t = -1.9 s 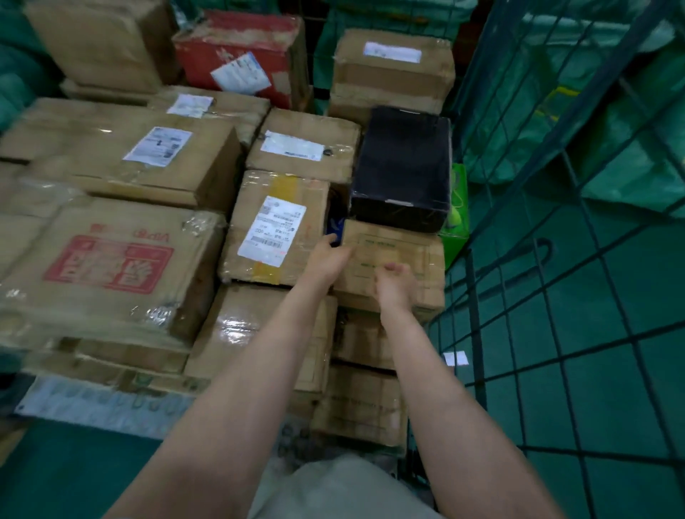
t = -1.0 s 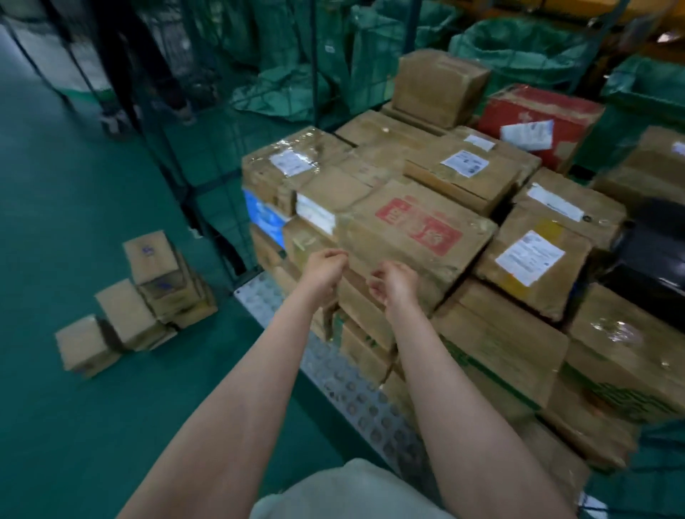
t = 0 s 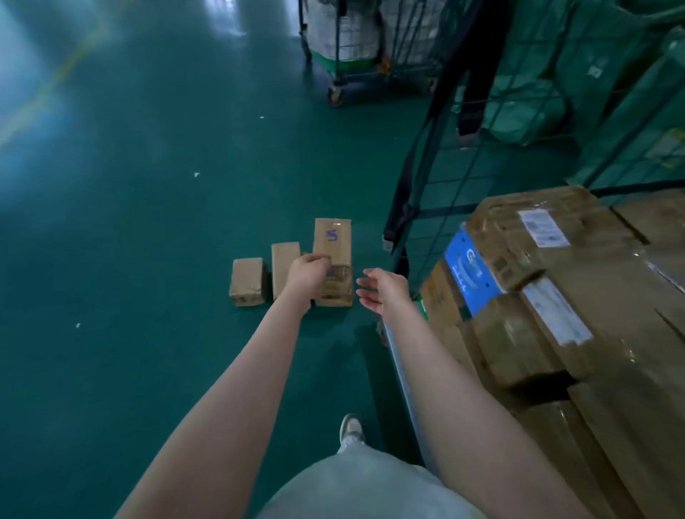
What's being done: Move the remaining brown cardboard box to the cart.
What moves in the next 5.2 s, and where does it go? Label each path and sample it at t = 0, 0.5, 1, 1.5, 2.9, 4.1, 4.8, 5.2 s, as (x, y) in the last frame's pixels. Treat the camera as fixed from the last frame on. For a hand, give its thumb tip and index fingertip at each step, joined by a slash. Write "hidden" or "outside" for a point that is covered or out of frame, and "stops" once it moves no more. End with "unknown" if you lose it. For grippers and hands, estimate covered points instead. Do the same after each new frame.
small taped brown cardboard box: (248, 280) (248, 280) (248, 280) (248, 280) (250, 274) (253, 220) (237, 152) (252, 160)
left hand: (326, 264)/(332, 258) (281, 222)/(288, 217) (181, 200)/(191, 200) (163, 196)/(174, 197) (243, 250)/(247, 249) (226, 193)/(230, 190) (195, 114)/(202, 112) (206, 111)/(214, 110)
right hand: (368, 275)/(364, 277) (317, 228)/(312, 225) (225, 213)/(217, 211) (207, 213)/(206, 215) (249, 277)/(247, 275) (240, 217)/(257, 228) (218, 151)/(245, 161) (226, 168)/(249, 169)

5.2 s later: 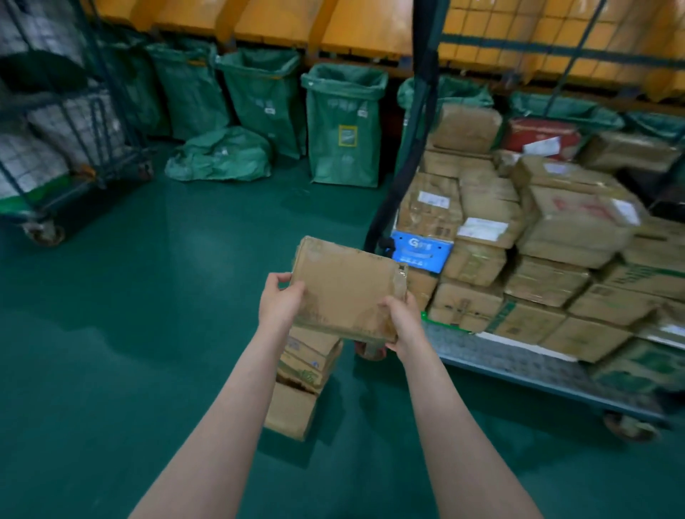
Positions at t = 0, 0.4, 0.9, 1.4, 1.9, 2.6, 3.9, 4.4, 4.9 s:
small taped brown cardboard box: (349, 289) (452, 304) (541, 325) (597, 283) (675, 302) outside outside outside outside
left hand: (299, 282)/(296, 276) (409, 288)/(403, 283) (503, 300)/(496, 294) (567, 254)/(560, 248) (647, 272)/(635, 264) outside outside outside outside
right hand: (381, 303)/(388, 287) (491, 320)/(500, 308) (581, 343)/(597, 338) (633, 307)/(657, 315) outside outside outside outside outside

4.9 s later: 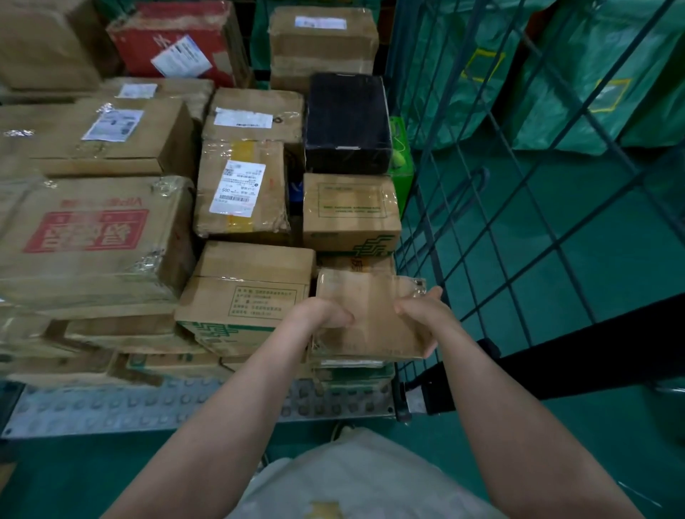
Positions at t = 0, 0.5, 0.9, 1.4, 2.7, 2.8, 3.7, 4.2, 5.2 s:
left hand: (347, 323)/(328, 318) (334, 318)/(319, 317) (337, 309)/(322, 309) (336, 311)/(326, 311) (188, 302)/(202, 298) (154, 323)/(164, 315) outside outside outside
right hand: (396, 311)/(432, 290) (388, 324)/(418, 305) (380, 328)/(405, 304) (394, 321)/(407, 295) (217, 285)/(211, 280) (177, 302)/(169, 296) outside outside outside

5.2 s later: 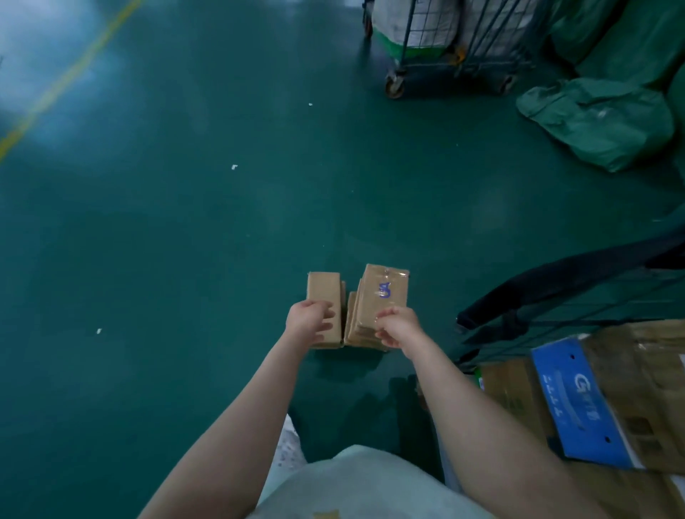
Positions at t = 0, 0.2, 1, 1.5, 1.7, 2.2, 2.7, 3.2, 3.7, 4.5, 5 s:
long brown cardboard box: (324, 300) (324, 300) (324, 300) (325, 304) (328, 306) (320, 274) (328, 212) (337, 167) (409, 197) outside outside
left hand: (324, 308)/(332, 305) (303, 269)/(312, 269) (300, 265)/(305, 267) (305, 312)/(302, 311) (311, 323)/(305, 321) (311, 291)/(297, 286) (306, 224)/(293, 220) (304, 186)/(293, 180) (346, 217)/(346, 199) outside unknown
right hand: (378, 327)/(375, 319) (354, 302)/(351, 293) (330, 283)/(331, 283) (330, 312)/(337, 313) (329, 317)/(344, 316) (322, 283)/(331, 285) (329, 225)/(334, 228) (326, 189)/(356, 180) (352, 219)/(410, 217) outside unknown

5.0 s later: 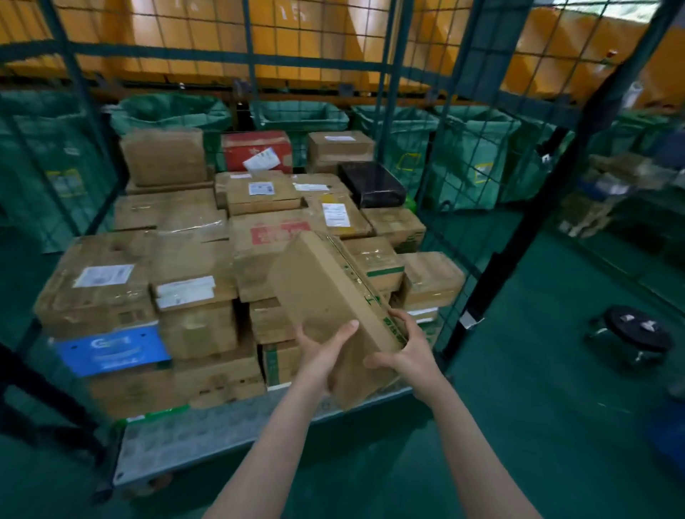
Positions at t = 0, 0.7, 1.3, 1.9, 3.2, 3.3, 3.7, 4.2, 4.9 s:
long brown cardboard box: (337, 314) (434, 237) (455, 237) (436, 228) (421, 209) (417, 205) (396, 195) (346, 172) (209, 181)
left hand: (354, 319)/(299, 324) (408, 242)/(395, 241) (423, 259)/(423, 272) (427, 225)/(391, 250) (388, 206)/(381, 220) (385, 204)/(379, 218) (373, 192)/(361, 212) (333, 176)/(326, 196) (203, 184)/(183, 224)
right hand: (358, 362)/(383, 309) (446, 237)/(457, 255) (469, 234)/(467, 248) (438, 237)/(434, 249) (424, 208)/(434, 226) (420, 203)/(437, 220) (401, 189)/(408, 210) (349, 175)/(352, 190) (213, 185)/(223, 203)

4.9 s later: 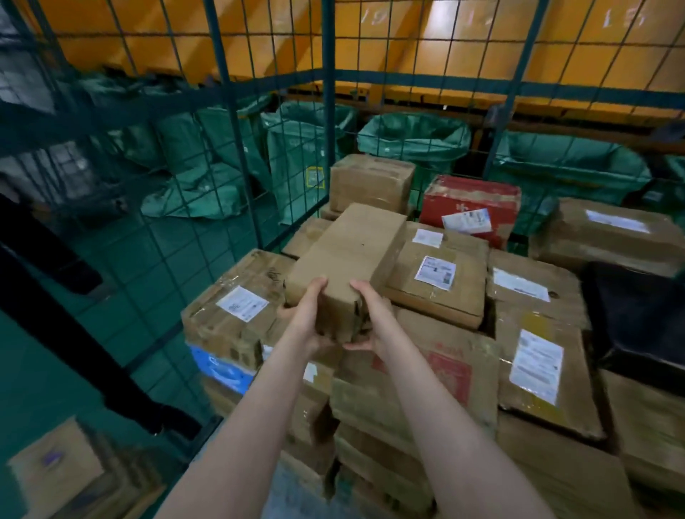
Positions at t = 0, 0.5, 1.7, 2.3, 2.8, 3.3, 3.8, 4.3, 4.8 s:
long brown cardboard box: (348, 265) (324, 248) (314, 211) (317, 215) (317, 215) (317, 215) hidden hidden hidden
left hand: (332, 272)/(304, 298) (314, 251)/(283, 281) (304, 225)/(291, 241) (279, 234)/(278, 249) (245, 284)/(253, 289) (148, 374)/(162, 374) outside outside outside
right hand: (344, 279)/(357, 294) (331, 259)/(339, 275) (317, 226)/(334, 223) (318, 243)/(334, 245) (311, 270)/(314, 273) (214, 337)/(204, 342) (37, 448)/(26, 454) outside outside

